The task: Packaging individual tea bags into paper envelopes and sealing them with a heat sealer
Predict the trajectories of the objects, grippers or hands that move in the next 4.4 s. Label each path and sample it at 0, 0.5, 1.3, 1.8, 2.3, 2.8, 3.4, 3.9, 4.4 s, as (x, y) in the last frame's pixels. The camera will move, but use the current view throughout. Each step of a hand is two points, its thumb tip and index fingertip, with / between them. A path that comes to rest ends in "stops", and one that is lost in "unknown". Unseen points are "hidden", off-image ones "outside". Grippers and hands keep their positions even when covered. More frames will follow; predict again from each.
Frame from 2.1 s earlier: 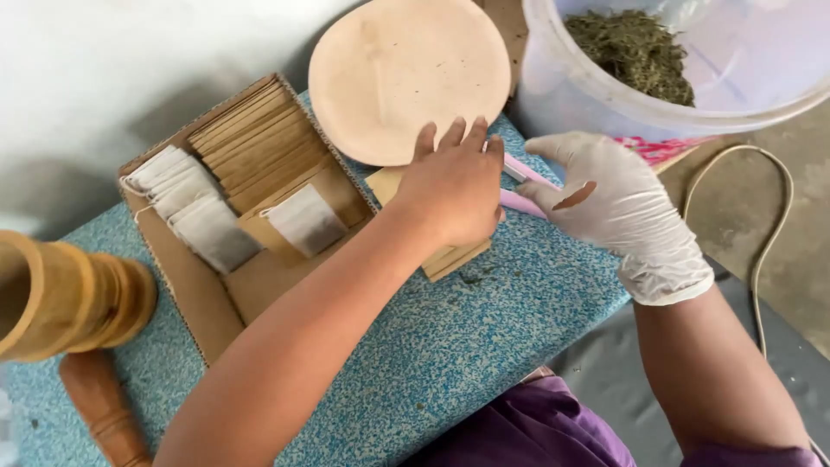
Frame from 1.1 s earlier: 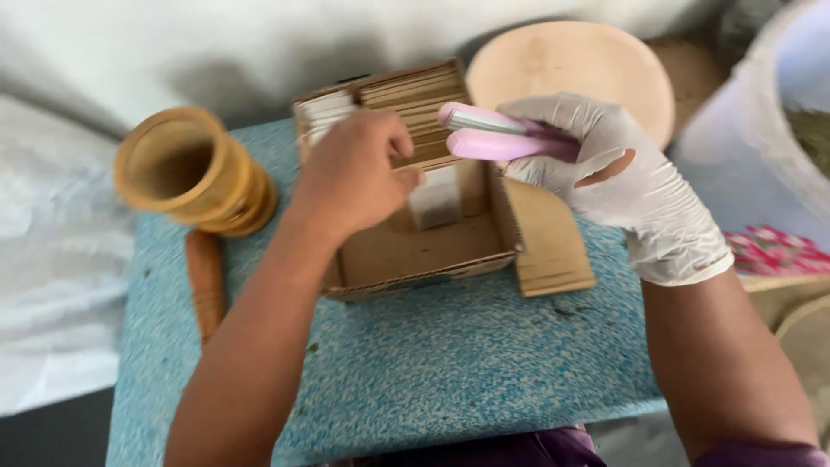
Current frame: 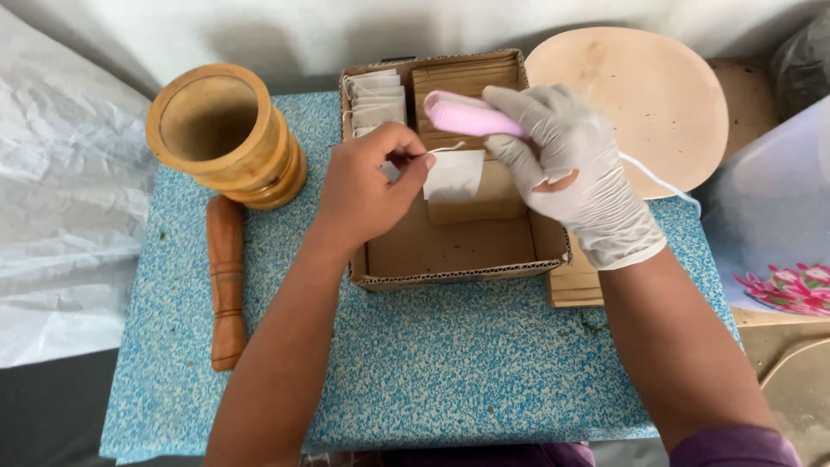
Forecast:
pink heat sealer: (499, 123) (489, 142) (486, 143) (487, 145) (484, 142) (483, 146) stops
white tea bag: (454, 175) (447, 177) (435, 173) (435, 176) (437, 172) (436, 172) (438, 173) (438, 180) (436, 180)
left hand: (426, 159)/(419, 164) (414, 156)/(389, 142) (407, 151)/(375, 144) (406, 154)/(374, 144) (408, 153)/(375, 142) (413, 157)/(383, 137) (417, 158)/(389, 140) (432, 164)/(423, 138) (428, 163)/(420, 141)
right hand: (492, 138)/(492, 90) (484, 150)/(476, 99) (469, 152)/(474, 104) (468, 153)/(474, 106) (470, 148)/(473, 118) (468, 148)/(469, 117) (467, 148)/(467, 119) (466, 157)/(462, 124) (454, 164)/(467, 112)

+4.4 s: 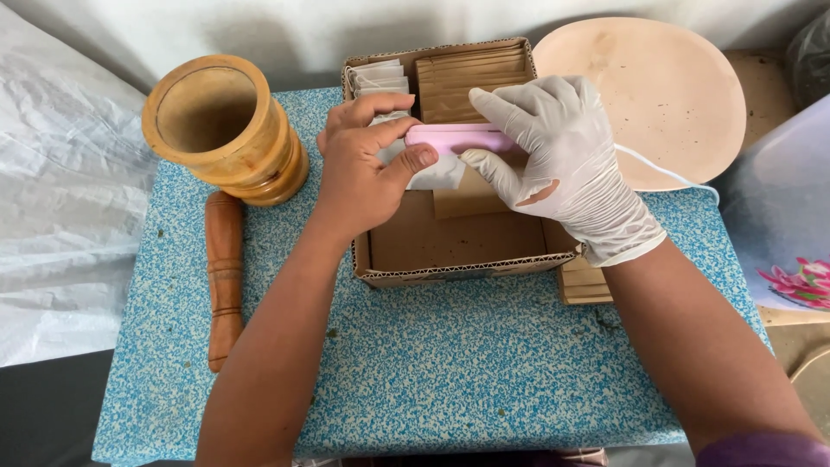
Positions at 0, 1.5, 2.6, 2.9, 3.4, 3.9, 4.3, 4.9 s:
right hand: (462, 152)/(475, 96) (466, 152)/(481, 114) (463, 169)/(472, 89) (459, 170)/(472, 92) (460, 174)/(472, 94) (459, 169)/(471, 92) (456, 171)/(471, 93) (468, 165)/(470, 103)

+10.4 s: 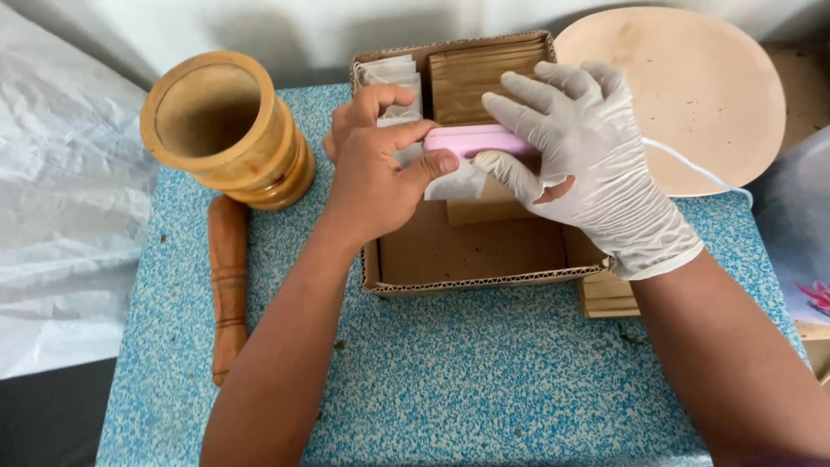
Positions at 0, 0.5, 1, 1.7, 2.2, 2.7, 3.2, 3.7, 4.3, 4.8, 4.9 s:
pink heat sealer: (512, 141) (509, 143) (510, 142) (521, 140) (520, 134) (513, 138) (513, 140) (515, 139) (499, 126) (492, 116) (492, 116)
white tea bag: (459, 182) (460, 181) (462, 178) (466, 178) (466, 176) (462, 179) (463, 179) (463, 179) (455, 168) (450, 164) (451, 162)
left hand: (458, 159)/(441, 130) (456, 157)/(441, 137) (457, 158)/(441, 135) (460, 159)/(446, 135) (457, 155)/(443, 130) (454, 156)/(441, 135) (455, 158)/(442, 134) (455, 158)/(442, 134) (445, 146)/(435, 127) (438, 143)/(428, 122) (439, 142)/(427, 123)
right hand: (483, 164)/(489, 99) (501, 167)/(527, 142) (496, 159)/(529, 137) (497, 168)/(524, 135) (512, 156)/(526, 133) (493, 165)/(507, 144) (488, 162)/(511, 143) (488, 164)/(517, 146) (477, 145)/(509, 121) (479, 125)/(523, 115) (472, 125)/(524, 116)

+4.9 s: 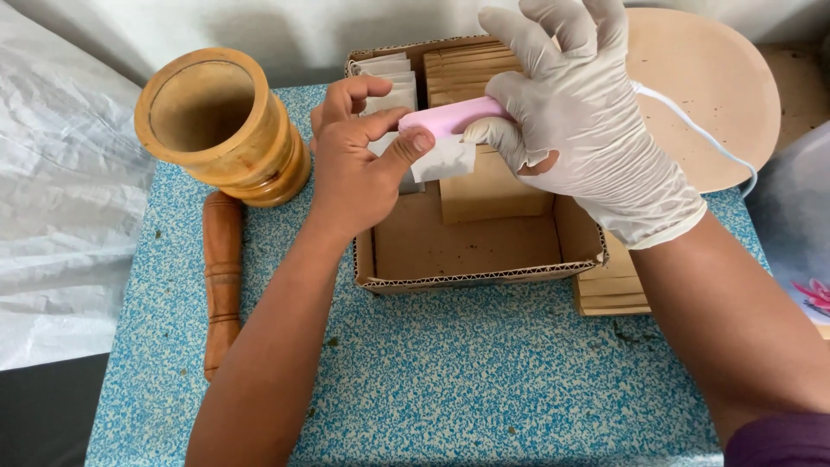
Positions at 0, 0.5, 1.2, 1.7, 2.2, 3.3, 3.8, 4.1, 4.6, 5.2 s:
pink heat sealer: (485, 110) (486, 112) (494, 112) (499, 114) (508, 112) (552, 122) (712, 114) outside outside outside
white tea bag: (445, 158) (446, 160) (449, 163) (450, 164) (450, 163) (480, 195) stops
left hand: (431, 136)/(421, 118) (429, 136)/(421, 117) (432, 140)/(424, 120) (435, 139)/(424, 121) (434, 137)/(425, 120) (452, 145)/(443, 109) (519, 132)/(540, 71) (624, 143)/(674, 87) (726, 210)/(708, 230) (722, 275)/(749, 242)
right hand: (465, 119)/(517, 110) (464, 121)/(519, 113) (474, 125)/(517, 115) (468, 123)/(519, 114) (470, 125)/(517, 116) (532, 151)/(543, 118) (590, 154)/(616, 111) (707, 187)/(747, 147) (722, 266)/(787, 297) (713, 277)/(754, 294)

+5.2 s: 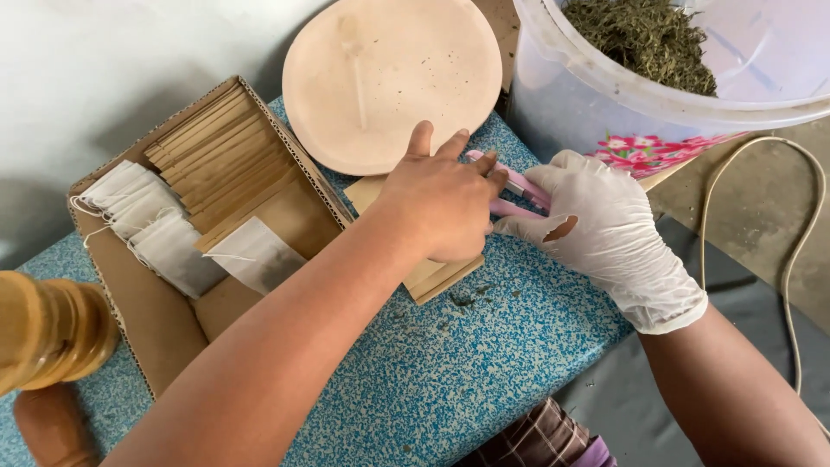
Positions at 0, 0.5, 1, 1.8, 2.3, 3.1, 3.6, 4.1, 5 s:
pink heat sealer: (525, 197) (491, 206) (383, 256) stops
brown paper envelope: (418, 266) (418, 266) (405, 231) (391, 222) (121, 236) (93, 234) (122, 252) (104, 239) (115, 266)
left hand: (486, 215)/(504, 168) (415, 192)/(424, 188) (352, 196)/(382, 198) (403, 252)/(404, 161) (146, 253)/(131, 193) (187, 257)/(79, 196) (181, 277)/(105, 205) (175, 261)/(120, 200) (177, 285)/(82, 224)
right hand: (496, 212)/(539, 206) (458, 211)/(474, 161) (408, 256)/(424, 195) (413, 192)/(404, 178) (190, 188)/(161, 157) (137, 217)/(92, 181) (152, 214)/(105, 183) (140, 218)/(117, 175) (144, 207)/(133, 186)

